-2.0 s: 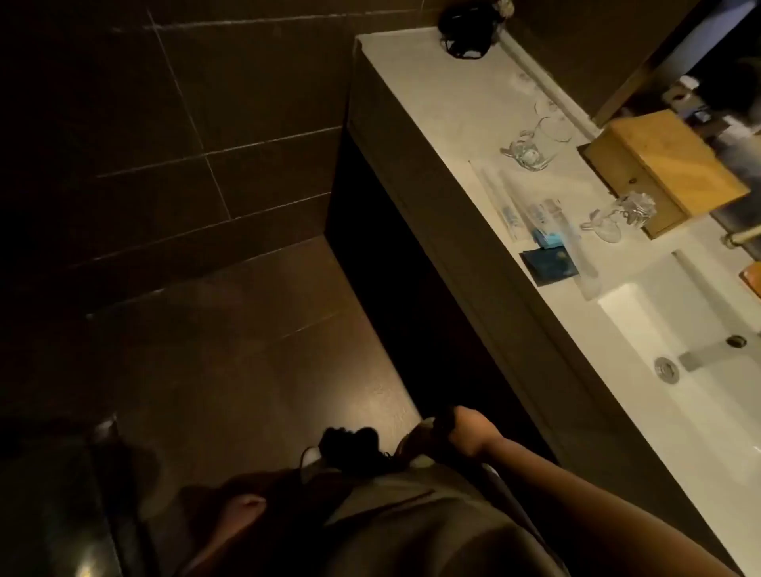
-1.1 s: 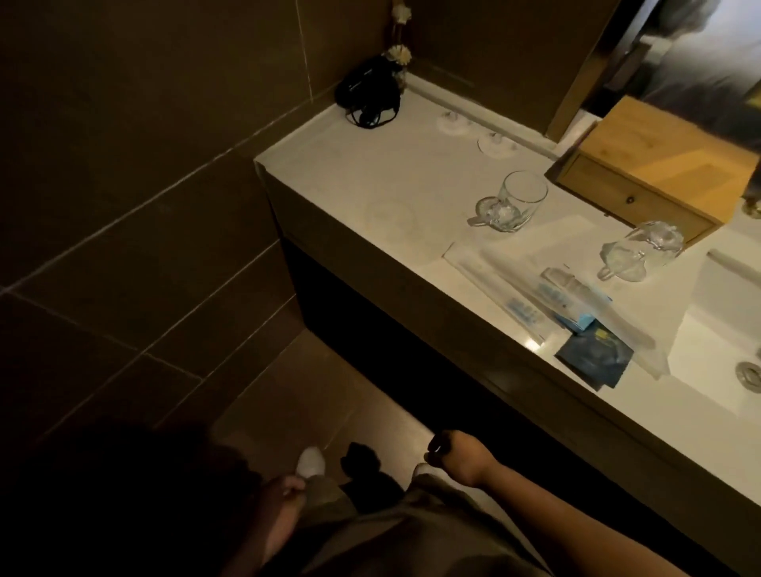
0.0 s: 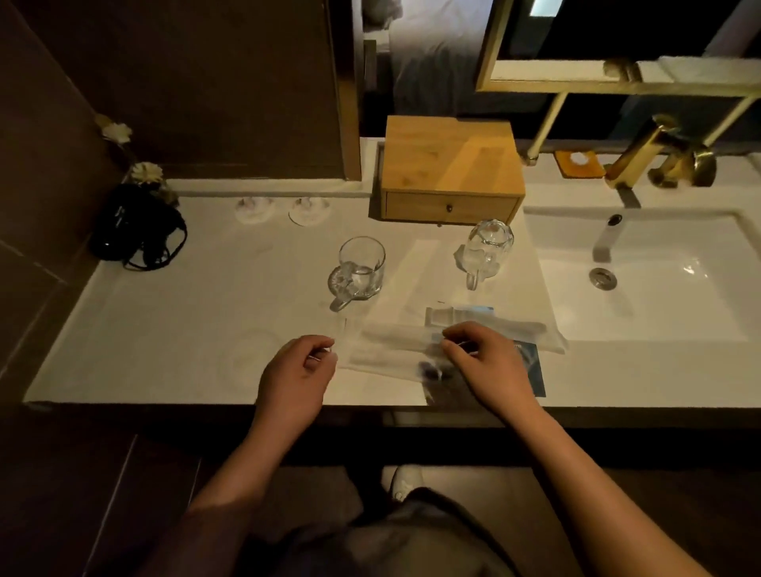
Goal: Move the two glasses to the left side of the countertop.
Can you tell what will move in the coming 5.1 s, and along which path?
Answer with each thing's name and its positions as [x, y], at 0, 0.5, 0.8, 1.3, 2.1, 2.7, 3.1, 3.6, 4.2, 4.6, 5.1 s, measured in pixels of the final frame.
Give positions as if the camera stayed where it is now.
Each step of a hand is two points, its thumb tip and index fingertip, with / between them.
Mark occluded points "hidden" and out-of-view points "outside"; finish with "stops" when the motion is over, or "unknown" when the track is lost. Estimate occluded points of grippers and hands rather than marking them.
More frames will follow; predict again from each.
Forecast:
clear glass mug: [361, 267] [361, 267] [361, 267] [361, 267] [361, 267] [367, 256] [354, 252] [286, 258] [228, 231] [225, 201] [237, 187]
clear glass mug: [486, 247] [486, 247] [489, 244] [461, 235] [467, 248] [470, 249] [464, 241] [377, 236] [318, 217] [304, 192] [305, 189]
left hand: [329, 355]/[334, 343] [347, 292]/[341, 293] [349, 286]/[348, 295] [347, 279]/[345, 291] [349, 276]/[348, 286] [353, 273]/[353, 284] [341, 271]/[348, 278] [273, 279]/[282, 282] [218, 250]/[226, 255] [216, 217]/[223, 223] [224, 201]/[227, 208]
right hand: [444, 342]/[442, 338] [473, 301]/[470, 276] [486, 287]/[480, 276] [483, 237]/[480, 250] [494, 257]/[490, 270] [488, 260]/[490, 259] [476, 253]/[475, 264] [392, 244]/[391, 255] [326, 223]/[328, 235] [310, 199]/[310, 209] [311, 196]/[310, 205]

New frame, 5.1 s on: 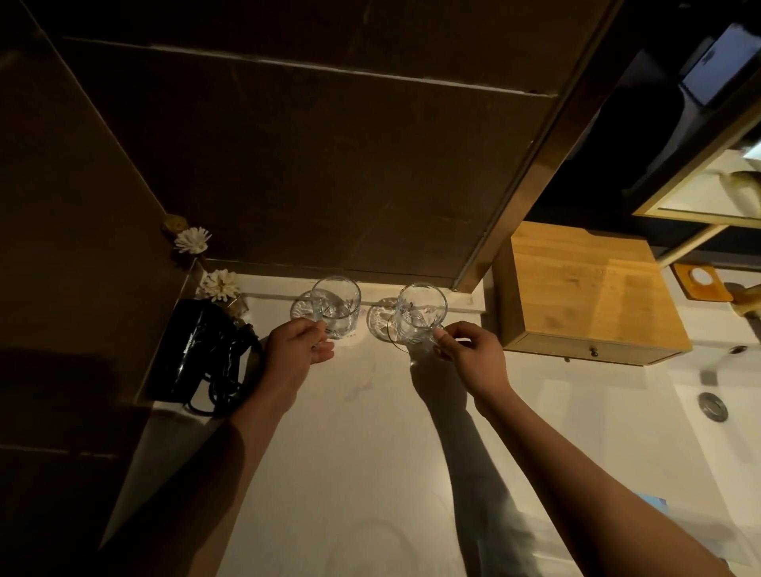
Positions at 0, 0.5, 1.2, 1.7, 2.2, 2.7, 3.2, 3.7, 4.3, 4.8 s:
left hand: [320, 323]/[326, 336] [320, 326]/[328, 329] [323, 324]/[328, 329] [321, 327]/[327, 331] [326, 321]/[331, 328] [334, 332]/[337, 336] [341, 336]/[342, 336] [342, 336]/[345, 336] [343, 341]/[345, 338] [342, 343]/[343, 338]
right hand: [436, 329]/[434, 341] [436, 331]/[431, 344] [431, 332]/[427, 347] [423, 337]/[420, 350] [430, 388]/[446, 371] [431, 395]/[448, 374] [431, 395]/[448, 374] [430, 392]/[445, 375] [416, 348]/[415, 352] [416, 347]/[416, 352]

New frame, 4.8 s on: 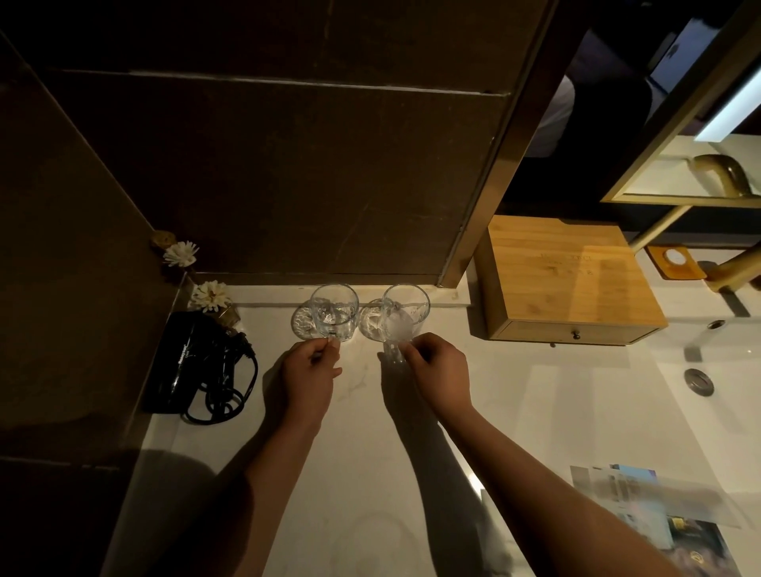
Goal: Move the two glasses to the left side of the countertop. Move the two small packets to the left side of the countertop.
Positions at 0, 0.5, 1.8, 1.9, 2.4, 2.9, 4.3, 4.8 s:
small blue and pink packet: [639, 491] [639, 491] [639, 491] [639, 491] [640, 487] [593, 463] [331, 423] [333, 409]
small black packet: [698, 546] [698, 546] [698, 546] [698, 546] [698, 560] [669, 547] [410, 424] [409, 410]
long wrapped toothbrush packet: [621, 523] [621, 523] [592, 489] [535, 472] stops
comb in clear wrapper: [655, 493] [655, 493] [668, 460] stops
left hand: [333, 343]/[334, 339] [364, 408]/[362, 394] [536, 476]/[530, 457] [580, 492]/[577, 458] [672, 528]/[662, 469] [625, 493]/[609, 436] [346, 466]/[322, 396] [347, 443]/[330, 393]
right hand: [405, 342]/[405, 347] [471, 389]/[469, 388] [695, 487]/[693, 476] [698, 491]/[694, 481] [722, 549]/[725, 545] [702, 567]/[730, 530] [408, 436]/[419, 408] [411, 445]/[408, 409]

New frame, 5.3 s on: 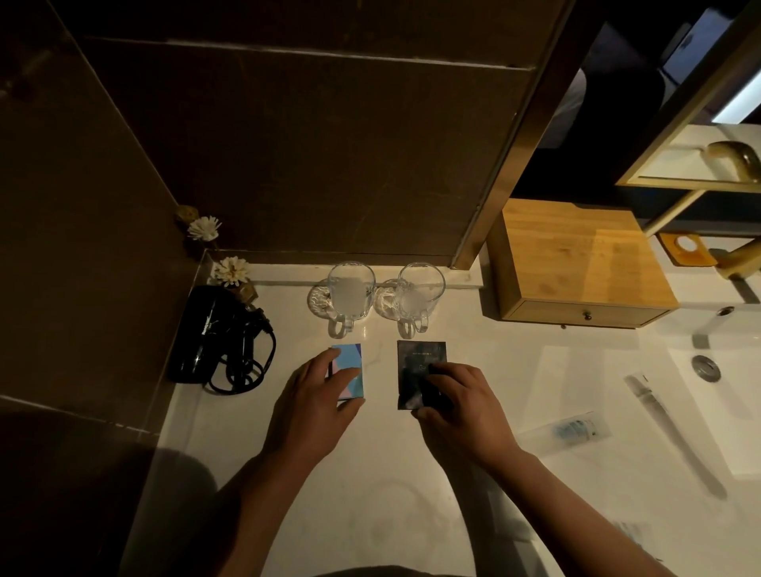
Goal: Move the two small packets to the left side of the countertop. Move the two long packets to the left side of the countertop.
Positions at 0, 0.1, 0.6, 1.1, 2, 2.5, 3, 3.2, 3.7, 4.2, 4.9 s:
small black packet: [421, 375] [421, 373] [417, 364] [416, 361] stops
long wrapped toothbrush packet: [547, 437] [547, 437] [547, 437] [547, 437] [547, 437] [547, 437] [547, 437] [547, 437] [547, 437] [557, 451] [443, 463]
long wrapped toothbrush packet: [526, 521] [526, 521] [526, 521] [526, 521] [526, 521] [526, 521] [526, 521] [526, 521] [526, 521] [540, 510] [499, 472]
left hand: [358, 405]/[351, 373] [356, 403]/[350, 373] [354, 396]/[351, 371] [354, 395]/[351, 368] [355, 399]/[351, 367] [353, 395]/[351, 370] [354, 398]/[350, 366] [355, 398]/[349, 365] [404, 433]/[411, 411] [532, 461]/[520, 426] [412, 489]/[410, 490]
right hand: [421, 409]/[427, 378] [424, 408]/[429, 380] [420, 395]/[423, 370] [419, 390]/[422, 365] [418, 385]/[423, 361] [419, 387]/[420, 363] [416, 387]/[421, 359] [419, 387]/[424, 359] [543, 453]/[542, 425] [624, 548]/[627, 509] [587, 486]/[586, 479]

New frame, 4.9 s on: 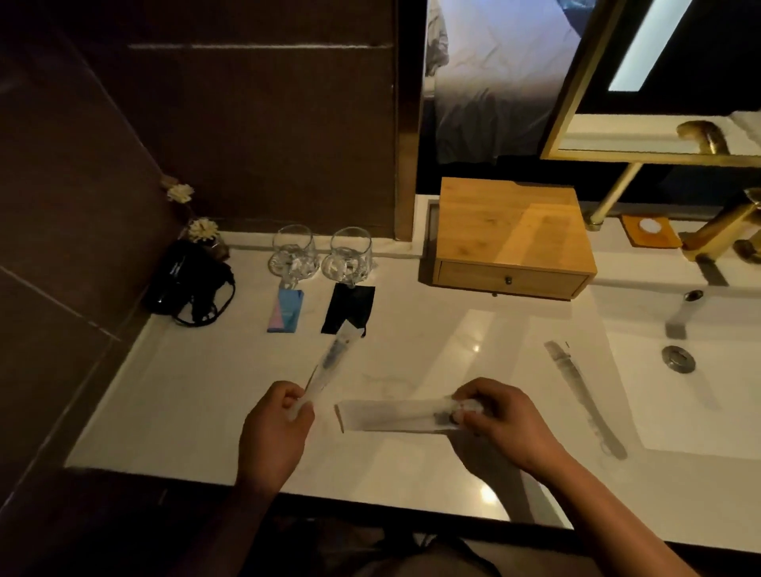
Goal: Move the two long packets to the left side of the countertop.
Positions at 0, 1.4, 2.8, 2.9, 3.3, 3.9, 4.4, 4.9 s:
long wrapped toothbrush packet: [321, 375] [251, 398] [260, 406] [260, 406] [260, 406] [259, 412] stops
long wrapped toothbrush packet: [407, 415] [323, 418] [336, 431] [324, 431] [293, 427] [306, 418] stops
left hand: [308, 405]/[303, 403] [263, 408]/[270, 385] [262, 411]/[265, 391] [262, 411]/[265, 390] [261, 411]/[266, 393] [264, 401]/[279, 374] [266, 407]/[279, 375] [268, 409]/[278, 376]
right hand: [456, 415]/[454, 407] [329, 369]/[360, 356] [353, 354]/[359, 353] [335, 351]/[343, 348] [325, 382]/[332, 374] [307, 384]/[315, 364] [311, 384]/[310, 360] [303, 375]/[311, 351]

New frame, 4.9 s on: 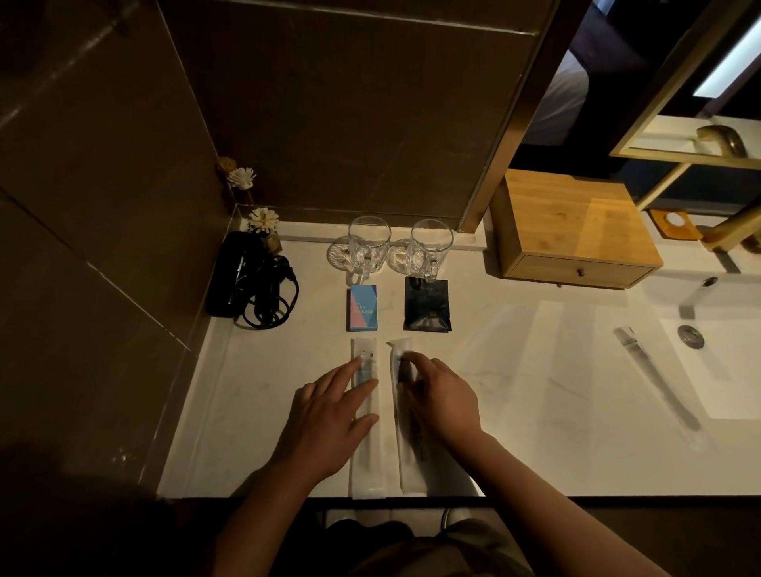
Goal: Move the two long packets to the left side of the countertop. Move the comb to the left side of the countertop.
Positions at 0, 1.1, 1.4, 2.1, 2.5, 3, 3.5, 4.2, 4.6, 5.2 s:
comb in clear wrapper: [658, 378] [658, 378] [658, 378] [658, 378] [658, 378] [660, 374] [498, 408] [461, 414] stops
left hand: [375, 413]/[372, 378] [375, 409]/[372, 373] [376, 410]/[370, 373] [372, 407]/[366, 371] [328, 374]/[319, 349] stops
right hand: [402, 375]/[404, 349] [408, 382]/[410, 370] [411, 381]/[413, 372] [416, 380]/[422, 363] [588, 359]/[598, 347] [638, 362]/[652, 371] [494, 373]/[498, 378] [451, 402]/[460, 388] [453, 399]/[461, 389] [459, 393]/[469, 380]

